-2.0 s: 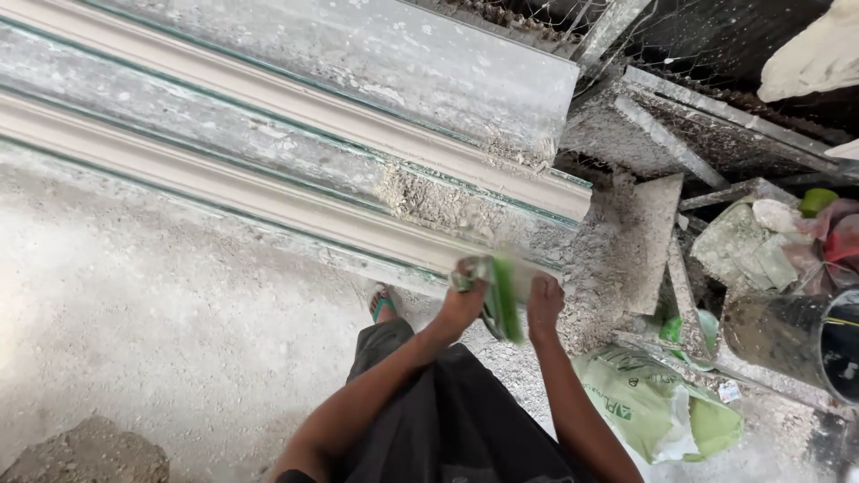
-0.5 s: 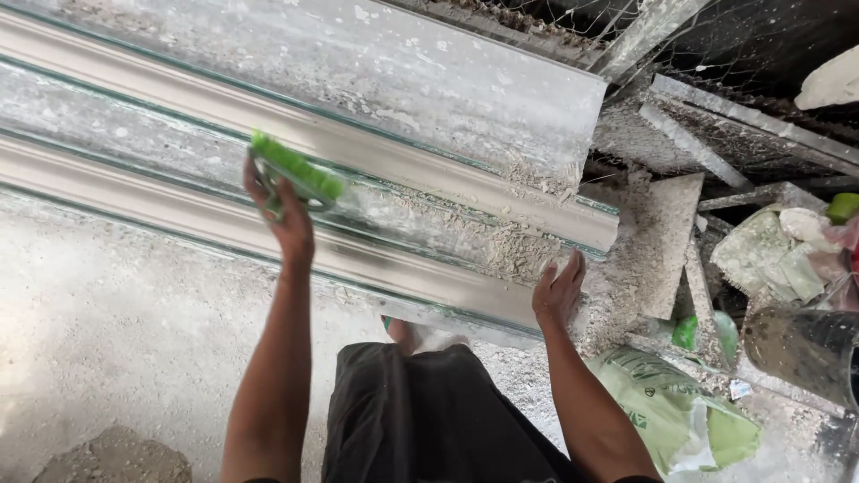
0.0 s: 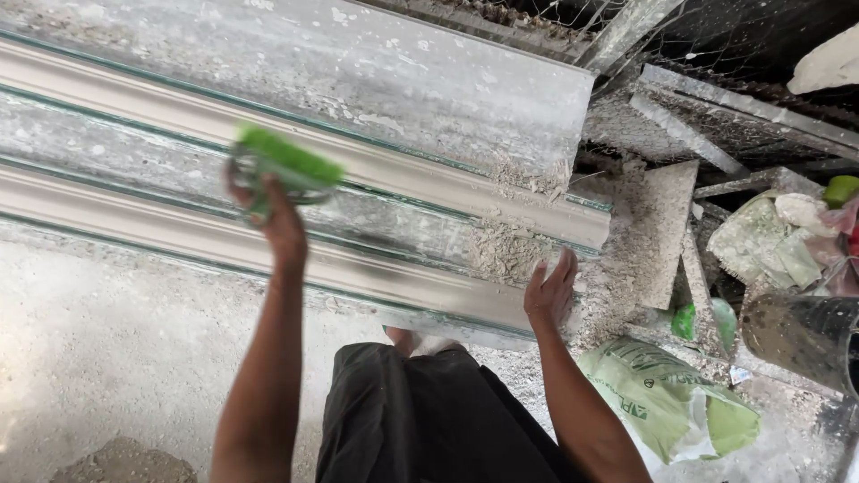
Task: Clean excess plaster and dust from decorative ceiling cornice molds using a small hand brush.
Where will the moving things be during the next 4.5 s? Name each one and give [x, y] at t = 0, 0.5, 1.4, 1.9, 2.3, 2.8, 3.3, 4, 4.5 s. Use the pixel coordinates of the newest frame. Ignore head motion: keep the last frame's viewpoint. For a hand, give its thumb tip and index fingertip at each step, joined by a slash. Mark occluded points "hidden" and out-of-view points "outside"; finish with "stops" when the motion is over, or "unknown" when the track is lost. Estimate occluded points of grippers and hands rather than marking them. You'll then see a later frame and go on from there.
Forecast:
green hand brush: [285, 168] [435, 188] [476, 174] [382, 150] [421, 134] [413, 155] [480, 149] [507, 185] [382, 200]
left hand: [278, 170]/[242, 161] [404, 205]/[384, 170] [475, 162]/[460, 144] [365, 152]/[369, 142] [425, 135]/[399, 121] [434, 159]/[400, 152] [480, 138]/[471, 118] [492, 166]/[480, 152] [406, 202]/[393, 191]
right hand: [544, 262]/[566, 245] [536, 260]/[557, 241] [531, 261]/[555, 243] [514, 261]/[540, 242] [571, 241]/[589, 233] [565, 194]/[560, 196] [573, 198]/[573, 199] [574, 188]/[569, 187] [579, 240]/[573, 240]

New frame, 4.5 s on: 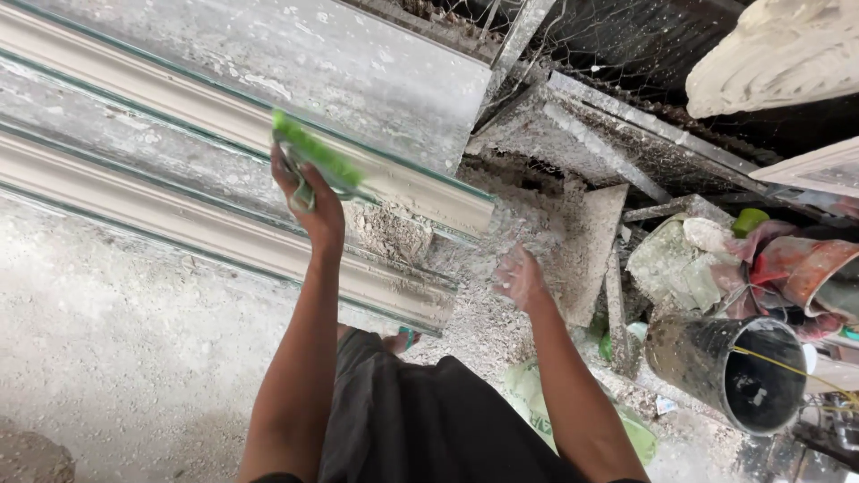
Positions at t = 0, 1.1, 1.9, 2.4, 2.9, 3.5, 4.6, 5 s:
green hand brush: [313, 161] [520, 289] [361, 237] [302, 246] [268, 218] [331, 269] [478, 418] [518, 453]
left hand: [338, 167]/[327, 155] [526, 293]/[506, 257] [358, 243]/[340, 212] [332, 261]/[297, 251] [263, 227]/[230, 215] [328, 288]/[303, 262] [475, 420]/[462, 373] [518, 450]/[515, 403]
right hand: [521, 244]/[518, 245] [542, 254]/[543, 252] [504, 285]/[492, 287] [533, 278]/[522, 275] [527, 290]/[518, 285] [534, 316]/[533, 316] [551, 364]/[551, 356] [529, 369]/[528, 355]

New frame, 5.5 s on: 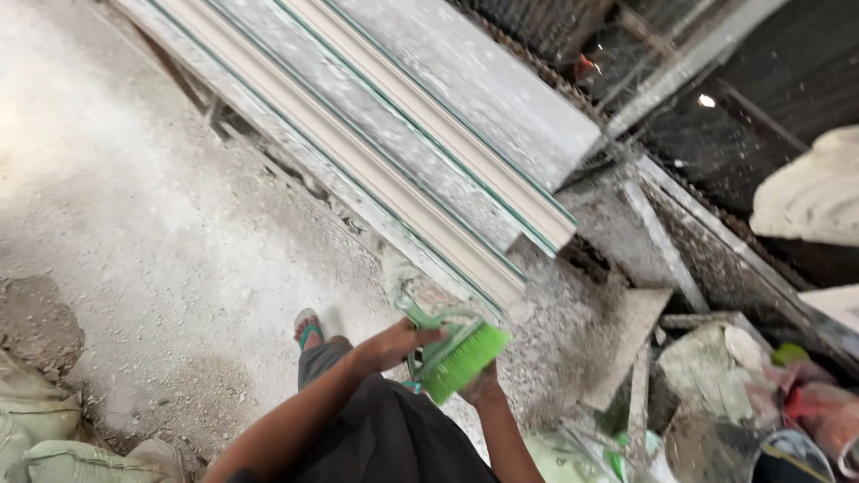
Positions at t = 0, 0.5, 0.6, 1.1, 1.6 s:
green hand brush: [456, 356] [303, 272] [294, 276] [241, 176] [163, 11]
left hand: [451, 329]/[448, 323] [298, 282]/[302, 278] [287, 275]/[297, 273] [205, 170]/[201, 167] [125, 0]/outside
right hand: [485, 329]/[461, 331] [388, 280]/[369, 282] [364, 261]/[346, 268] [263, 142]/[245, 167] [167, 37]/[174, 43]

